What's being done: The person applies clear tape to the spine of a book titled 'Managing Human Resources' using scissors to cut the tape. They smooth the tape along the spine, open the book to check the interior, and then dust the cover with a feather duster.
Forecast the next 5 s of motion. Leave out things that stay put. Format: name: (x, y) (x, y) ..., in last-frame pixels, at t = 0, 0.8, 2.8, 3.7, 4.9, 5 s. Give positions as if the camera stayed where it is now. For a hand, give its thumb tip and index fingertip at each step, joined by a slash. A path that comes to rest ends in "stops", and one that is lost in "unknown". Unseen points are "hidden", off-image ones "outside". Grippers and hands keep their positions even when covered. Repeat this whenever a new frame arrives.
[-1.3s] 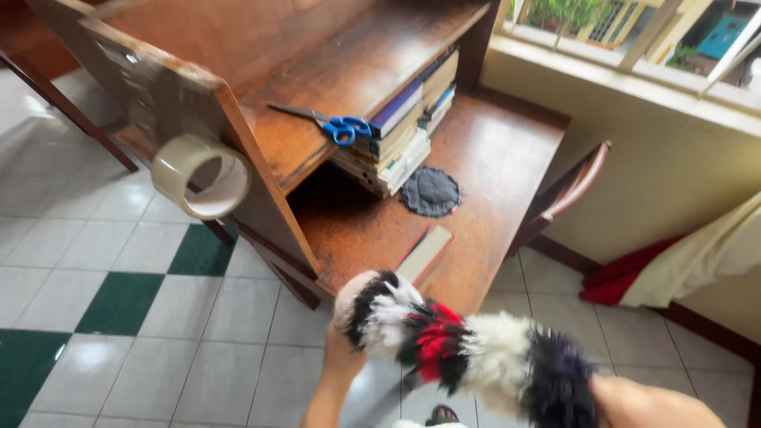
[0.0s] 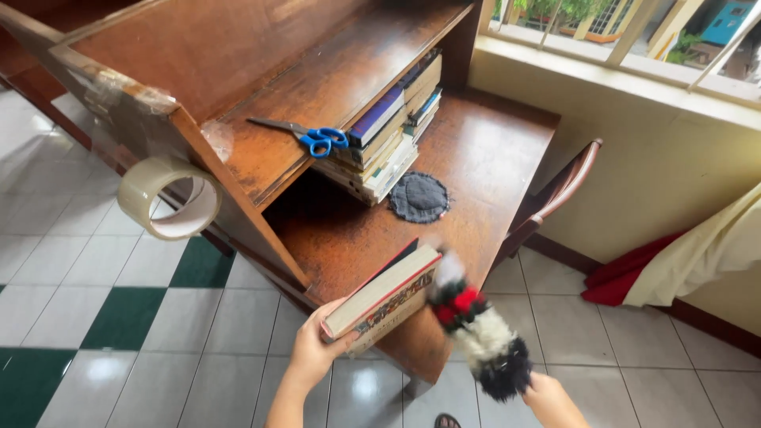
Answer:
thick hardcover book with red trim: (383, 300) (384, 300) (422, 377) (407, 368) (411, 382) (412, 380)
black, white and red feather duster: (478, 327) (493, 323) (425, 352) (458, 426) (480, 346) (485, 341)
left hand: (356, 334)/(346, 301) (357, 333)/(346, 300) (404, 421)/(407, 426) outside stops
right hand: (524, 387)/(526, 394) (543, 382)/(555, 391) (510, 361)/(517, 366) (572, 419)/(565, 427) (564, 382)/(568, 392) (562, 386)/(572, 399)

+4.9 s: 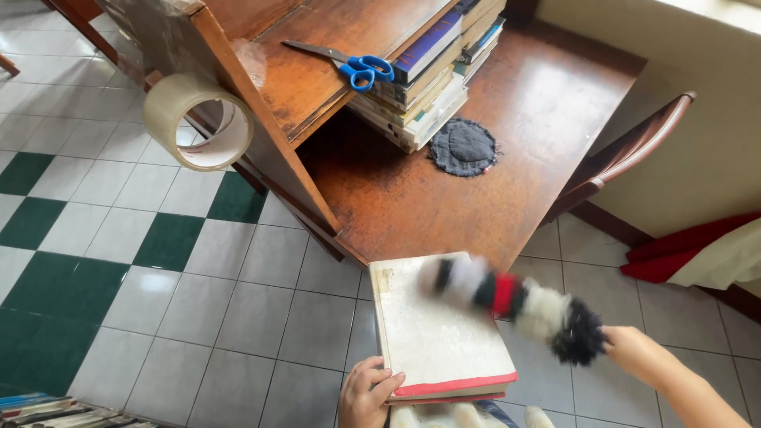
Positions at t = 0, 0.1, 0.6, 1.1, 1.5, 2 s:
thick hardcover book with red trim: (440, 331) (441, 328) (440, 325) (440, 336) (442, 317) (453, 263)
black, white and red feather duster: (514, 303) (520, 299) (507, 266) (450, 310) (507, 264) (540, 258)
left hand: (391, 376)/(402, 373) (393, 377)/(403, 373) (395, 377)/(405, 373) (390, 369)/(406, 368) (386, 361)/(401, 363) (427, 306)/(406, 280)
right hand: (602, 350)/(605, 359) (599, 353)/(608, 367) (583, 327)/(577, 330) (545, 310)/(541, 314) (582, 306)/(582, 315) (556, 346)/(566, 355)

